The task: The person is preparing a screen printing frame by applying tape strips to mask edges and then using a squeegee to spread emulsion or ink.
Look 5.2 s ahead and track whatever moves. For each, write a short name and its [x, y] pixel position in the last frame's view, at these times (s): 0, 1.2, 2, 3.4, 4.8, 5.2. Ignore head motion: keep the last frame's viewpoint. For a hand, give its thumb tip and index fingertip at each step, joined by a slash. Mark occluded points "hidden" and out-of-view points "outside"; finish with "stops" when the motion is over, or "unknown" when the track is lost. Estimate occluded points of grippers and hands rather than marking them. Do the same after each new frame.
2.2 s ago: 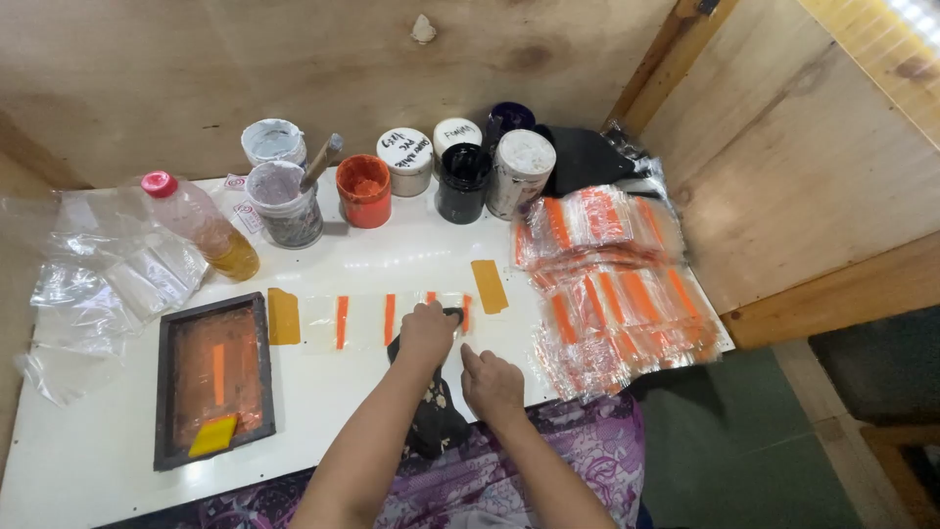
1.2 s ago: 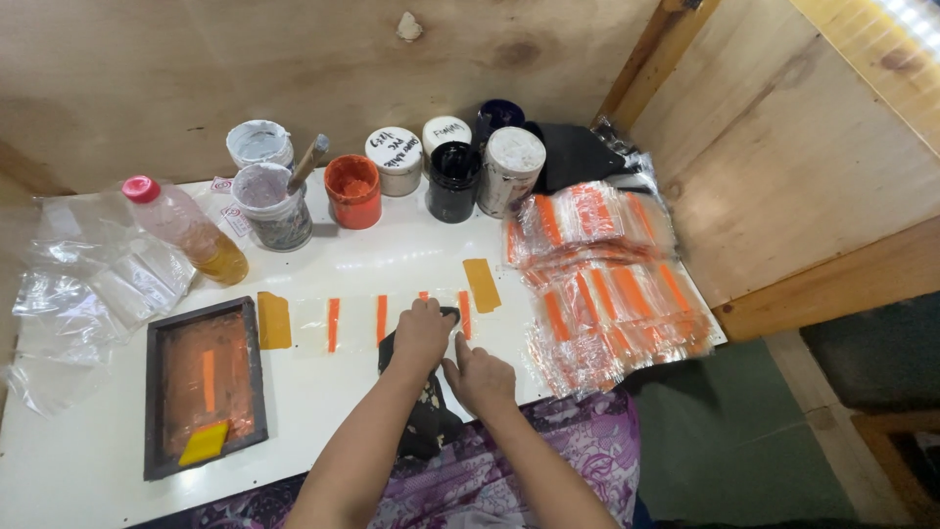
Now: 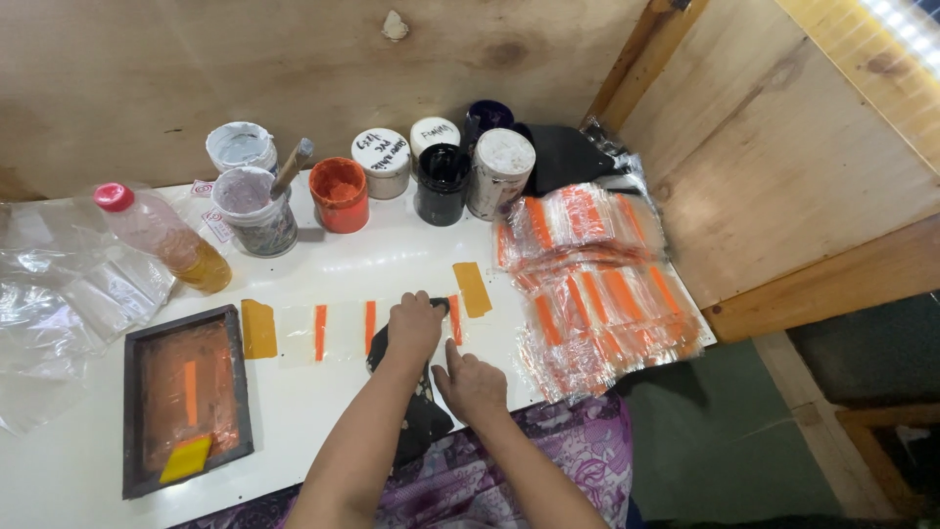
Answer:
black patterned cloth: [417, 404] [395, 423] [383, 432] [400, 405] [378, 429] [374, 431]
left hand: [431, 315]/[434, 318] [364, 393]/[362, 390] [348, 396]/[351, 386] [348, 386]/[321, 358] [329, 383]/[323, 353] [331, 395]/[335, 368]
right hand: [437, 366]/[451, 344] [443, 365]/[453, 332] [351, 375]/[350, 376] [350, 336]/[358, 310] [319, 383]/[327, 387] [325, 392]/[332, 390]

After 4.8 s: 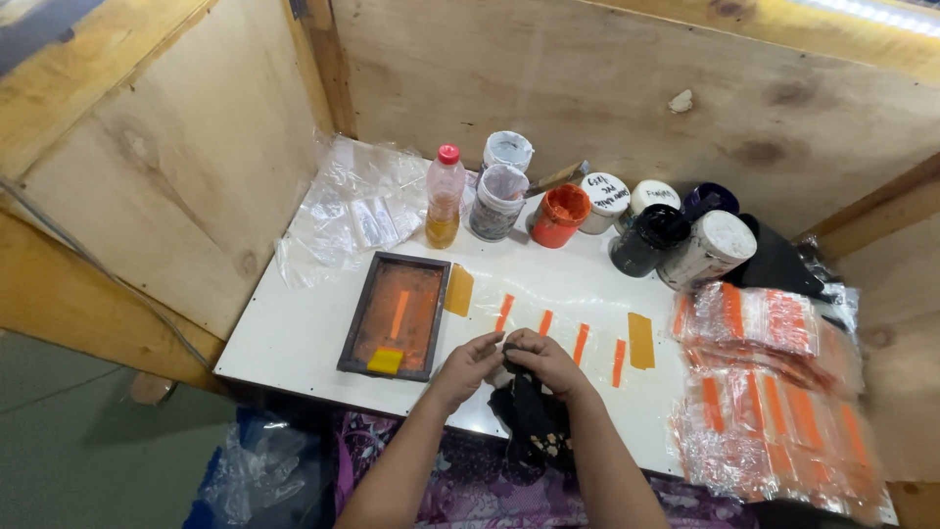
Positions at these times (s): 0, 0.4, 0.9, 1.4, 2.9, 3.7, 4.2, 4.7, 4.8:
black patterned cloth: [533, 417] [538, 417] [543, 413] [490, 399] [484, 399] [484, 395] [483, 390] [493, 399] [492, 409]
left hand: [508, 359]/[506, 333] [515, 368]/[520, 349] [521, 364]/[517, 357] [453, 319]/[453, 311] [481, 327]/[484, 336] [485, 323]/[488, 326] [484, 317]/[490, 321] [484, 305]/[483, 299] [489, 321]/[484, 318]
right hand: [502, 355]/[506, 361] [505, 365]/[510, 366] [522, 346]/[519, 340] [471, 376]/[462, 362] [490, 360]/[487, 339] stops

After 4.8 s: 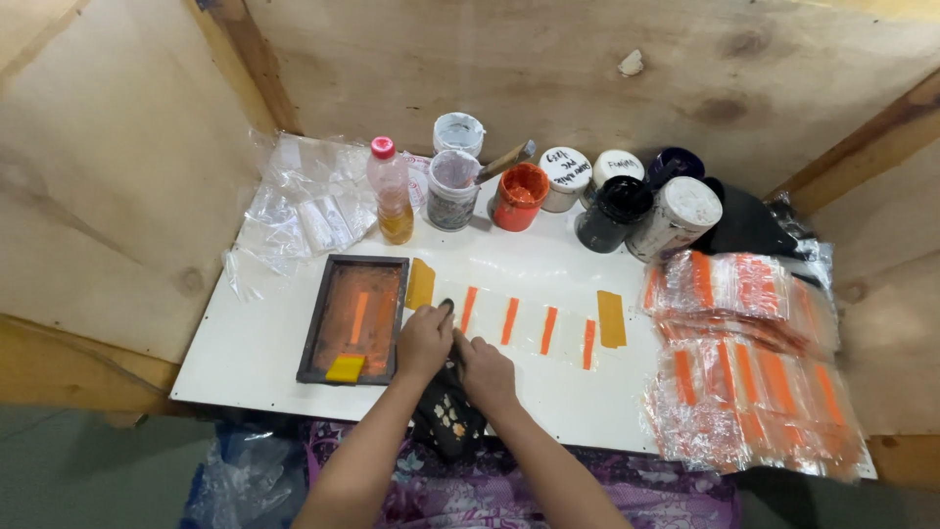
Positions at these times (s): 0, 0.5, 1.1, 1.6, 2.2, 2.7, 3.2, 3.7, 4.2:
black patterned cloth: [448, 411] [465, 435] [464, 413] stops
orange-striped plastic sheet: [520, 323] [520, 323] [520, 323] [517, 328] [512, 324] [528, 332] [710, 357] [755, 379] [750, 384]
left hand: [452, 315]/[448, 312] [468, 353]/[467, 342] [462, 355]/[453, 350] [436, 316]/[425, 306] [440, 316]/[434, 319] [455, 316]/[446, 311] [617, 333]/[603, 324] [675, 374]/[659, 363] [671, 378]/[658, 366]
right hand: [458, 357]/[456, 331] [480, 362]/[479, 355] [604, 346]/[609, 337] [605, 322]/[617, 316] [595, 327]/[594, 326] [618, 331]/[618, 329] [802, 342]/[803, 338] [841, 364]/[845, 359] [823, 374]/[824, 368]

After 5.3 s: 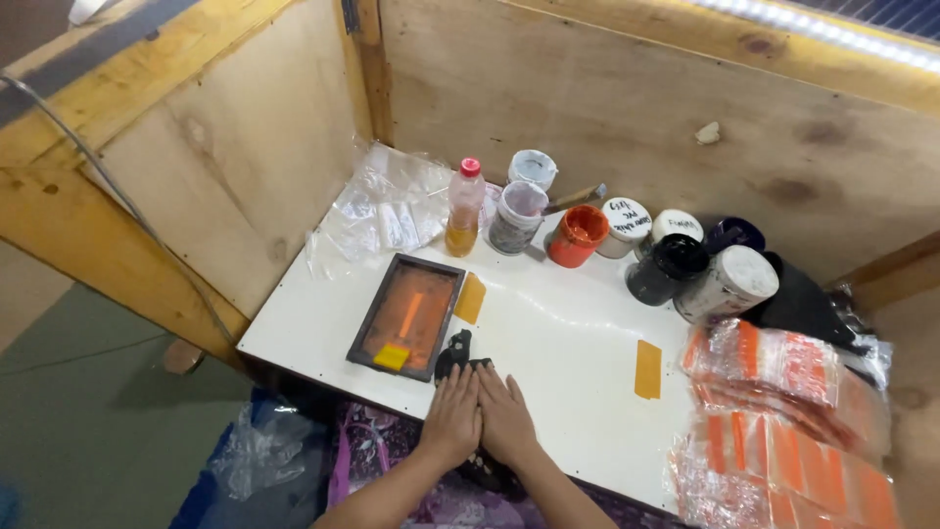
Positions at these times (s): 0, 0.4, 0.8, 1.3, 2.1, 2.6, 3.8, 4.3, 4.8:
black patterned cloth: [470, 404] [491, 363] [511, 323] [608, 357] [507, 381] [496, 387] [573, 408] [573, 404] [573, 395]
left hand: [479, 408]/[476, 372] [497, 347]/[489, 319] [517, 314]/[508, 287] [625, 358]/[627, 338] [512, 367]/[503, 337] [509, 371]/[489, 333] [501, 366]/[494, 343] stops
right hand: [476, 410]/[472, 374] [498, 348]/[486, 318] [517, 309]/[507, 286] [622, 360]/[625, 337] [510, 368]/[513, 340] [483, 398]/[479, 366] [544, 429]/[576, 394] [544, 424]/[575, 393] [544, 408]/[576, 380]

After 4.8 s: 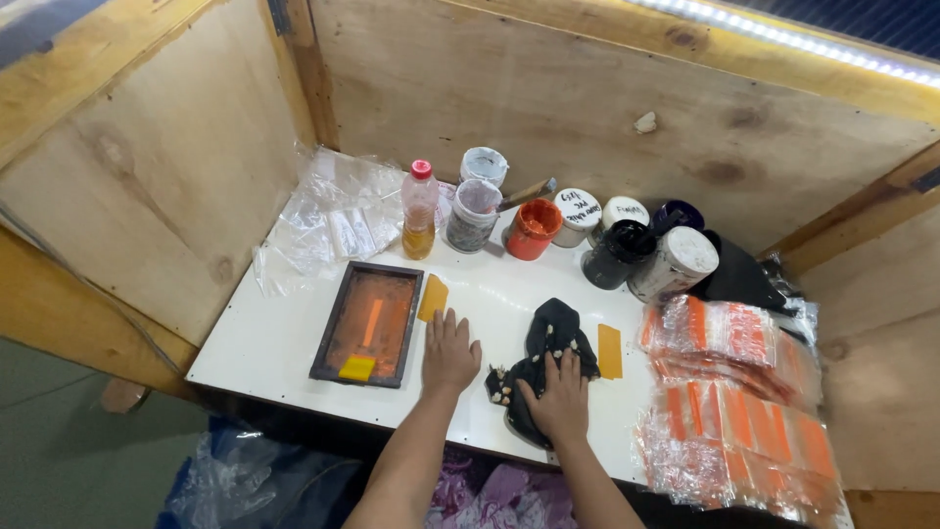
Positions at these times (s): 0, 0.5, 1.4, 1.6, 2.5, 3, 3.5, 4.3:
black patterned cloth: [546, 367] [511, 313] [512, 337] [474, 332] [300, 305] [273, 325] [283, 314] [247, 328]
left hand: [476, 343]/[464, 319] [493, 340]/[463, 307] [498, 348]/[477, 317] [480, 325]/[462, 304] [292, 286]/[283, 306] [280, 280]/[254, 288] [286, 281]/[290, 272] [303, 291]/[282, 293]
right hand: [520, 381]/[549, 352] [478, 322]/[505, 296] [505, 349]/[508, 333] [477, 329]/[468, 330] [343, 296]/[351, 284] [443, 289]/[446, 285] [402, 296]/[401, 290] [385, 295]/[383, 288]

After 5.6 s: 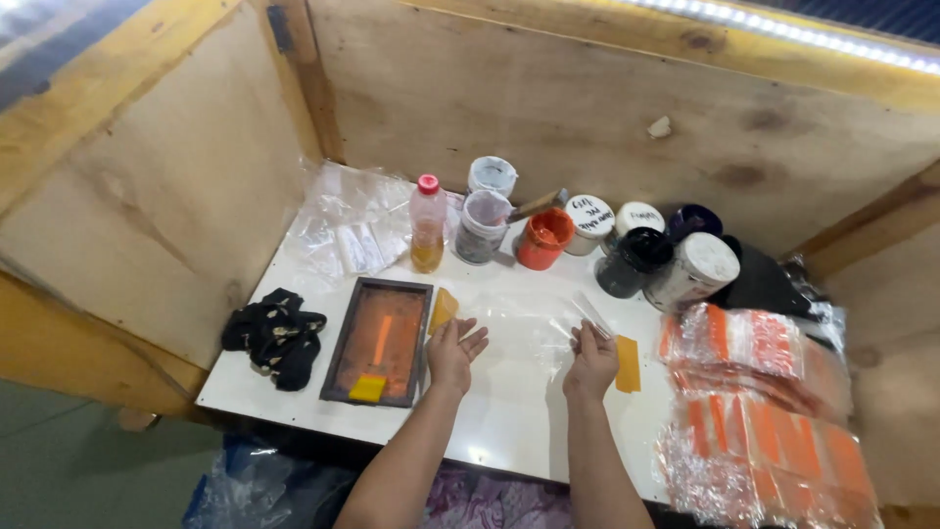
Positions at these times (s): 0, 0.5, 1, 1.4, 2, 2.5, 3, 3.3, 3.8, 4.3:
clear plastic sheet: [526, 320] [538, 349] [538, 354] [517, 338] [536, 348] [534, 338] [533, 334] [534, 332] [542, 323] [533, 344]
clear plastic sheet: hidden hidden [489, 302] [339, 249] [321, 237] stops
left hand: [450, 319]/[461, 323] [447, 330]/[454, 333] [483, 334]/[473, 335] [331, 268]/[334, 275] [504, 348]/[493, 330] [497, 369]/[480, 350] [469, 317]/[471, 306] [463, 308]/[467, 312] [471, 308]/[473, 315] [463, 350]/[466, 338]
right hand: [584, 326]/[591, 325] [629, 349]/[654, 347] [483, 367]/[483, 349] [540, 349]/[543, 335] [566, 373]/[585, 351] [580, 374]/[593, 364] [588, 347]/[597, 329] [591, 350]/[593, 345] [618, 350]/[615, 346] [612, 376]/[613, 366]

